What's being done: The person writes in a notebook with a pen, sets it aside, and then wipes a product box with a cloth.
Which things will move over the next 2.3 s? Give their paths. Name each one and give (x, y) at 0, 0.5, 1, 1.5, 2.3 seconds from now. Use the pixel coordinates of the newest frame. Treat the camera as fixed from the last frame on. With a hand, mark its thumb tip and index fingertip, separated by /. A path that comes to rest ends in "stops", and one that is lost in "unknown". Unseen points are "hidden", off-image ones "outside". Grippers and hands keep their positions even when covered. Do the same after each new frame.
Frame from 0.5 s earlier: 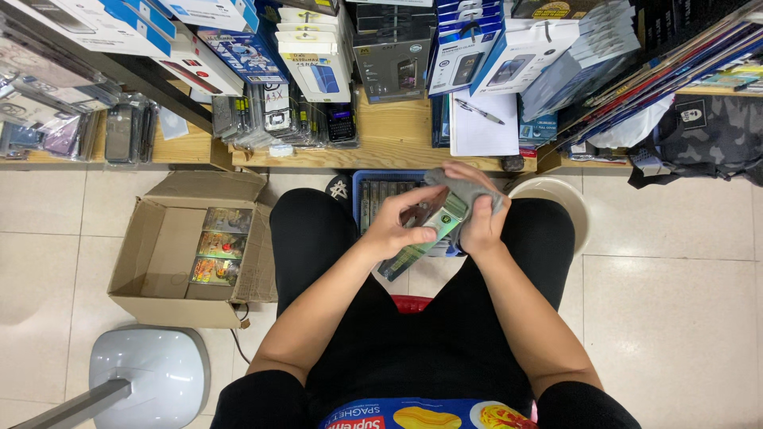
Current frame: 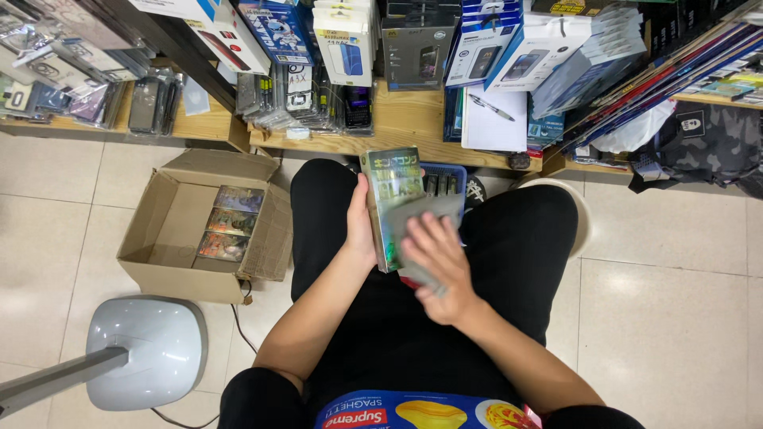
green plastic-wrapped product box: (397, 209) (411, 259) (403, 259) (407, 261) (392, 235)
grey cleaning cloth: (426, 232) (433, 227) (472, 241) (412, 254) (394, 290)
left hand: (376, 173)/(396, 174) (406, 217)/(438, 214) (394, 232)/(401, 204) (394, 215)/(392, 196) (361, 208)/(406, 203)
right hand: (426, 293)/(408, 239) (414, 271)/(410, 225) (509, 259)/(485, 246) (419, 303)/(401, 258) (397, 350)/(378, 298)

